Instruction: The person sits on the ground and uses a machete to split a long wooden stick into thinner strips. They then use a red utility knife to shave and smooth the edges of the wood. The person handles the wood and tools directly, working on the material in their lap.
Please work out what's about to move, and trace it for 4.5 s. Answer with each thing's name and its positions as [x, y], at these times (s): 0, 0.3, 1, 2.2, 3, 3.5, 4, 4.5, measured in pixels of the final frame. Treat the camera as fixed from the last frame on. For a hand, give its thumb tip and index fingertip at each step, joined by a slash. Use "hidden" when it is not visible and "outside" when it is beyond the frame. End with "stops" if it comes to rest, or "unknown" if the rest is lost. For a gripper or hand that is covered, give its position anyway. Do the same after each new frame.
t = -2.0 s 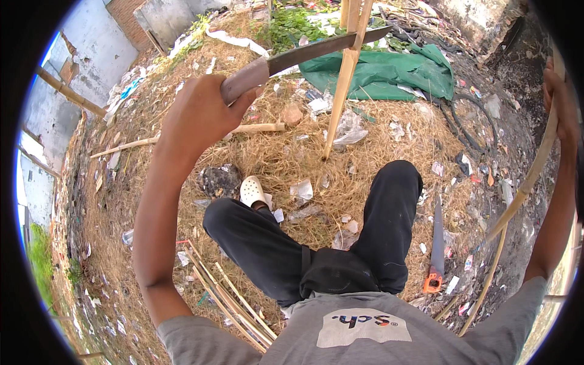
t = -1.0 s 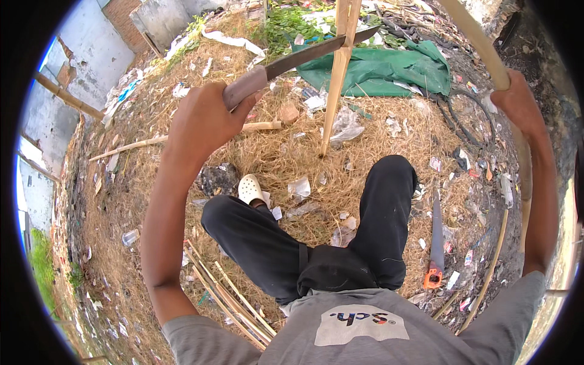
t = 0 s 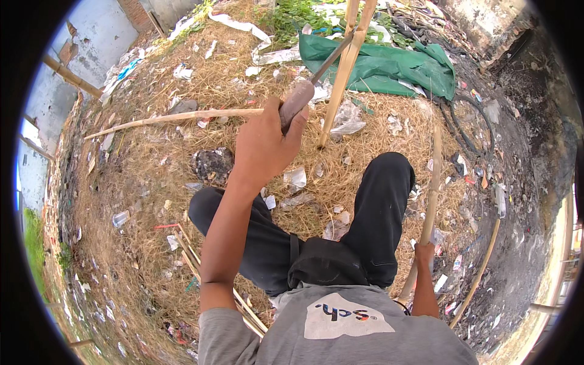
machete with grey handle: [318, 75] [348, 78] [356, 93] [320, 118] [331, 122] [339, 150] [320, 144] [320, 143]
thick bamboo stick: [429, 224] [419, 239] [434, 179] stops
wide bamboo strip: [348, 62] [348, 62] [348, 62] [326, 14] [387, 66] [451, 117] [334, 33] [336, 37]
thin bamboo strip: hidden hidden outside [265, 31] [314, 58] [350, 66] [302, 54] [305, 48]
left hand: [304, 115]/[283, 119] [330, 121]/[308, 115] [342, 152]/[317, 114] outside outside outside outside outside
right hand: [418, 242]/[424, 243] [404, 261]/[416, 260] [344, 137]/[333, 128] [329, 185]/[336, 186] [333, 173]/[339, 176] [342, 180]/[347, 186] [325, 169]/[329, 176] [315, 177]/[320, 176]

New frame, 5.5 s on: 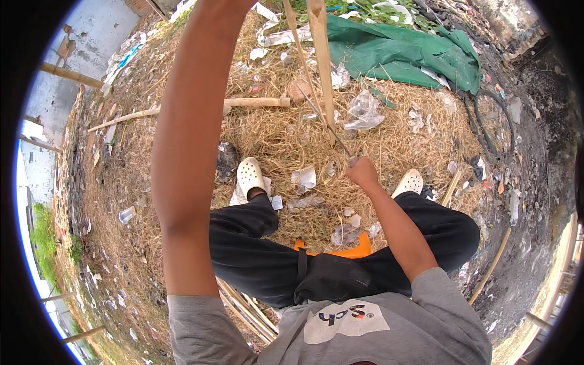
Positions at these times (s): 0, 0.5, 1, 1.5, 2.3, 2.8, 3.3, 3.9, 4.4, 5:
machete with grey handle: [336, 137] [325, 141] [327, 142] [321, 146] [321, 143] [321, 145] [341, 169] [423, 148] [516, 169] [487, 235]
wide bamboo strip: [307, 60] [297, 63] [322, 64] [258, 58] [270, 57] [277, 56] outside [113, 85] [147, 242] [100, 172]
thin bamboo strip: [284, 59] [280, 66] [293, 67] [281, 66] [273, 75] [264, 67] [212, 18] [143, 71] [163, 203] [181, 168]
right hand: [347, 168]/[353, 169] [332, 174]/[336, 176] [325, 184]/[330, 183] [325, 174]/[329, 177] [325, 175]/[329, 175] [333, 172]/[337, 174] [348, 200]/[351, 202] [406, 167]/[406, 171] [482, 215]/[483, 218] [463, 254]/[461, 258]

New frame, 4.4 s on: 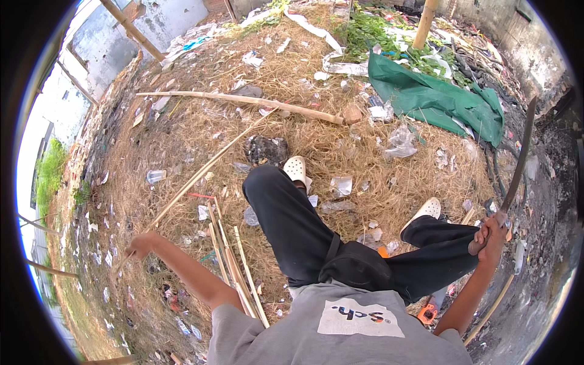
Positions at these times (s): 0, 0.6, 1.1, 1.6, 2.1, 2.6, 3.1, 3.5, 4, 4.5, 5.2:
machete with grey handle: [516, 178] [493, 256] [414, 332] [520, 239] [359, 156] [359, 164] [365, 170] [348, 158] [355, 162] [344, 149] [369, 157]
wide bamboo strip: [187, 187] [183, 101] [324, 100] [346, 105] [355, 84] [338, 86] [356, 82] [304, 107] [298, 113] [299, 107] [320, 86]
thin bamboo strip: [208, 167] [225, 183] stops
left hand: [122, 246]/[127, 237] [70, 241]/[66, 229] [158, 109]/[165, 93] [241, 25]/[288, 41] [298, 10]/[321, 38] [278, 17]/[301, 43] [305, 13]/[320, 36] [295, 92]/[308, 112] [293, 99]/[308, 121] [304, 95]/[316, 119] [340, 83]/[339, 108]
right hand: [489, 217]/[491, 220] [470, 273]/[468, 277] [398, 337]/[397, 341] [482, 267]/[478, 271] [354, 190]/[355, 194] [351, 195]/[352, 197] [360, 200]/[360, 204] [346, 192]/[347, 192] [351, 192]/[350, 192] [350, 187]/[352, 189] [360, 191]/[360, 194]

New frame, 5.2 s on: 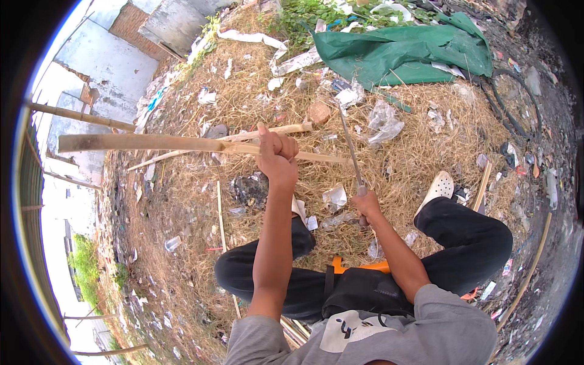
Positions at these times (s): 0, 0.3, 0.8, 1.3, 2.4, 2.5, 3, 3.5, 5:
machete with grey handle: [353, 157] [400, 107] [424, 152] [374, 166] [360, 185] [358, 183] [335, 179] [326, 165] [358, 178]
wide bamboo strip: [233, 147] [217, 65] [265, 3] [286, 227] [239, 222] [230, 196] [227, 132] [222, 139] [228, 125]
left hand: [252, 130]/[268, 156] [210, 7]/[233, 44] outside/[242, 37] [327, 198]/[313, 212] [240, 214]/[249, 200] [236, 188]/[249, 173] [210, 130]/[243, 138] [212, 133]/[246, 142] [229, 123]/[258, 132]
right hand: [355, 198]/[358, 200] [389, 173]/[395, 178] [406, 198]/[410, 202] [376, 215]/[380, 216] [369, 227]/[372, 226] [369, 227]/[371, 227] [346, 225]/[350, 226] [332, 205]/[335, 202] [348, 206]/[352, 208]

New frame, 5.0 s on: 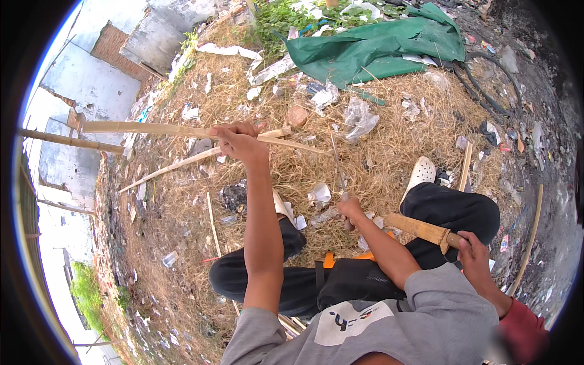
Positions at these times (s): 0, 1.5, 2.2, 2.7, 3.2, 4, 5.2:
machete with grey handle: [339, 173] [536, 213] hidden hidden hidden hidden hidden
wide bamboo strip: [208, 133] [185, 172] [185, 180] [195, 181] [216, 195] [384, 110] [232, 68]
machete with wooden handle: [454, 240] [454, 240] [345, 172] [392, 185] [407, 195] [448, 195] [512, 138]
wooden machete sheath: [418, 229] [418, 229] [357, 209] [375, 210] [362, 197] [399, 171] [295, 48]
left hand: [209, 131]/[236, 138] [172, 173]/[205, 175] [177, 179]/[206, 181] [178, 182]/[209, 185] [247, 177]/[263, 189] [382, 217]/[391, 175] [291, 55]/[286, 60]
right hand: [333, 202]/[337, 203] [548, 226]/[555, 220] [350, 177]/[343, 174] [395, 186]/[391, 179] [403, 211]/[413, 202] [452, 241]/[451, 235] [536, 218]/[521, 215]

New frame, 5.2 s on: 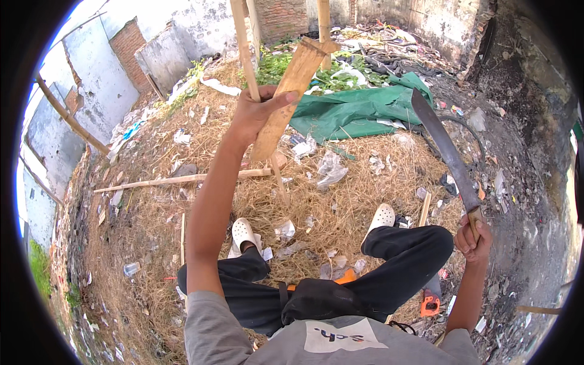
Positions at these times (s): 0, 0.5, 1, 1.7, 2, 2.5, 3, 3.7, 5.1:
wide bamboo strip: [255, 96] [425, 102] [204, 120] [193, 193] [193, 198] [200, 195] [195, 194] [201, 196] [213, 185]
machete with wooden handle: [459, 173] [539, 176] [388, 189] [284, 214] [285, 215] [281, 215] [298, 216] [286, 216] [285, 213]
wooden machete sheath: [288, 99] [411, 206] stops
left hand: [294, 97]/[289, 101] [447, 97]/[435, 119] [176, 102]/[209, 123] [183, 189]/[207, 197] [181, 195]/[207, 202] [186, 191]/[212, 200] [182, 191]/[208, 200] [184, 191]/[210, 201] [193, 180]/[220, 192]
right hand: [480, 220]/[464, 222] [493, 239]/[485, 220] [378, 218]/[380, 221] [287, 241]/[300, 250] [283, 249]/[294, 253] [290, 248]/[298, 251] [304, 246]/[311, 249] [293, 245]/[301, 250] [294, 243]/[305, 246]

